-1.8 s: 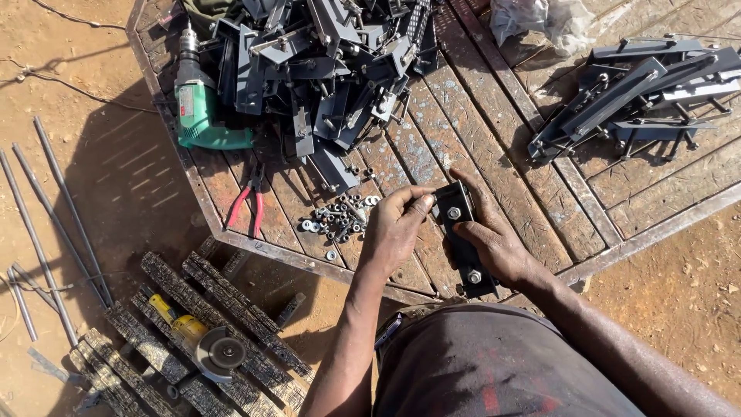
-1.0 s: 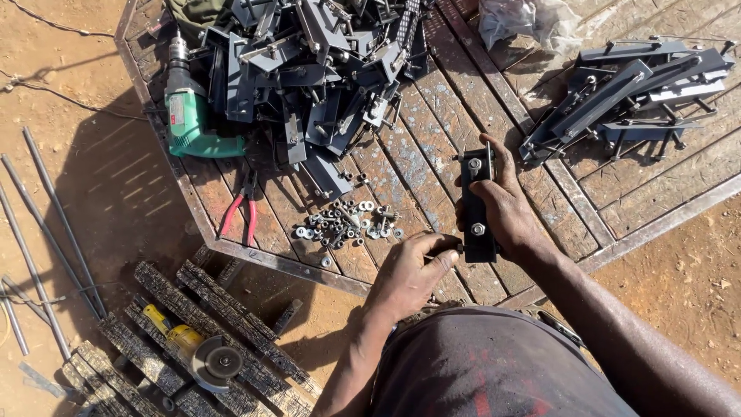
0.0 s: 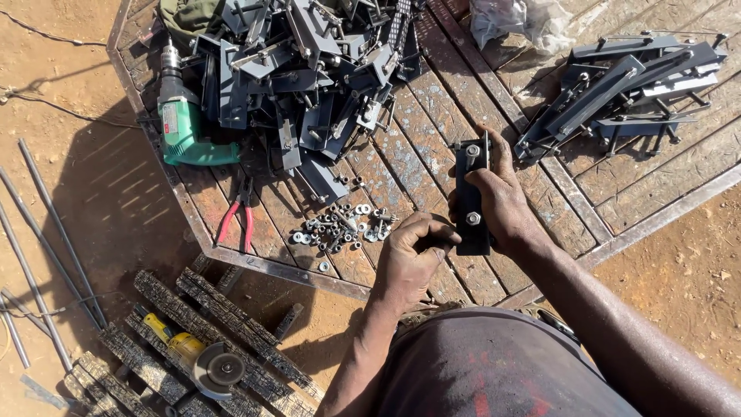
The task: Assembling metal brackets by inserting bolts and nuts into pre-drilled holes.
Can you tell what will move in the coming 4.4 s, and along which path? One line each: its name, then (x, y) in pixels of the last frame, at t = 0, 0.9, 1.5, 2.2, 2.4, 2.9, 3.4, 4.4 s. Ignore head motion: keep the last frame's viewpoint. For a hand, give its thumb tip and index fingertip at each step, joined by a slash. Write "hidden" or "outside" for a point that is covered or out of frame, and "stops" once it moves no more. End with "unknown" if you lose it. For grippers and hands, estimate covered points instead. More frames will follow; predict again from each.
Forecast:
left hand: (452, 242)/(452, 226) (460, 239)/(460, 227) (464, 243)/(462, 226) (463, 241)/(456, 213) (453, 236)/(464, 226) (456, 237)/(464, 227) (444, 179)/(439, 184) (438, 189)/(439, 175)
right hand: (467, 173)/(478, 124) (470, 175)/(481, 127) (473, 175)/(485, 126) (478, 187)/(491, 132) (476, 188)/(486, 133) (475, 184)/(488, 132) (467, 188)/(477, 134) (456, 195)/(463, 138)

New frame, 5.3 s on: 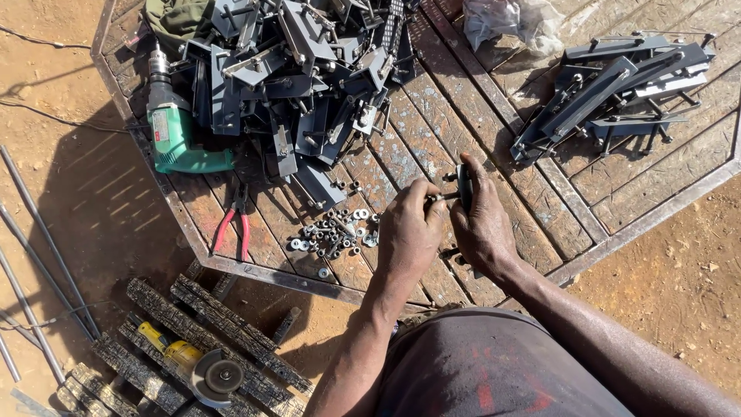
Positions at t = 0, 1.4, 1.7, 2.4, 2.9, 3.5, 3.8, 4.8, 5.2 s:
dark metal angle bracket with bolts: (464, 214) (625, 162) stops
dark metal angle bracket with bolts: (367, 71) (367, 71) (362, 69) (476, 228) (458, 240) (464, 246) (464, 242) (464, 234) (475, 235)
left hand: (433, 204)/(440, 201) (397, 215)/(404, 211) (404, 219)/(412, 214) (433, 203)/(432, 211) (425, 224)/(428, 212) (431, 235)/(428, 217) (426, 242)/(446, 224) (422, 252)/(426, 244) (443, 263)/(451, 254)
right hand: (456, 204)/(462, 151) (460, 86)/(469, 74) (351, 51)/(375, 66) (464, 198)/(460, 205) (448, 215)/(441, 215) (450, 224)/(446, 230) (448, 221)/(446, 223) (450, 216)/(458, 201) (456, 209)/(464, 219)

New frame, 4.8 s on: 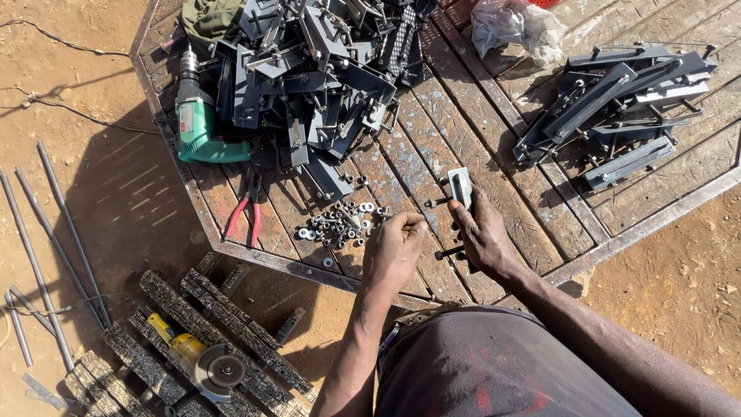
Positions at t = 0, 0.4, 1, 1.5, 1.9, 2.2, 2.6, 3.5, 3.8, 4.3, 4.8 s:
dark metal angle bracket with bolts: (464, 218) (473, 215) (473, 212) (473, 209) (478, 207) (478, 205) (477, 203) (475, 207) (456, 224) (452, 227) (450, 227)
left hand: (422, 230)/(427, 224) (441, 240)/(450, 234) (427, 253)/(453, 238) (432, 253)/(455, 246) (439, 246)/(453, 237) (448, 239)/(456, 230) (442, 240)/(450, 233) (441, 227)/(453, 225) (410, 172)/(412, 178) (412, 191)/(419, 186) (416, 190)/(422, 187)
right hand: (452, 200)/(460, 190) (457, 191)/(465, 205) (462, 192)/(471, 197) (462, 192)/(471, 197) (466, 185)/(474, 193) (468, 185)/(475, 183) (469, 184)/(477, 179) (470, 188)/(464, 196) (450, 197)/(440, 202) (443, 198)/(431, 211) (442, 197)/(430, 206)

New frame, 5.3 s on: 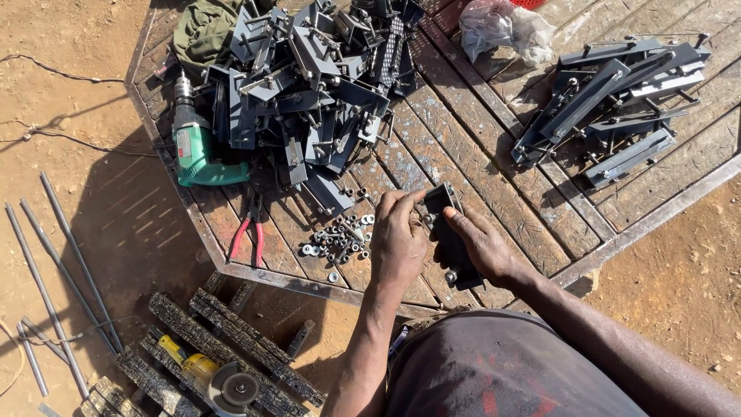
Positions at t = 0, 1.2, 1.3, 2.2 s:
dark metal angle bracket with bolts: (454, 236) (473, 218) (476, 215) (472, 220)
left hand: (406, 226)/(424, 204) (456, 257)/(457, 253) (452, 257)/(455, 250) (459, 257)/(456, 255)
right hand: (442, 210)/(433, 223) (471, 180)/(463, 195) (476, 180)/(467, 197) (482, 184)/(452, 205)

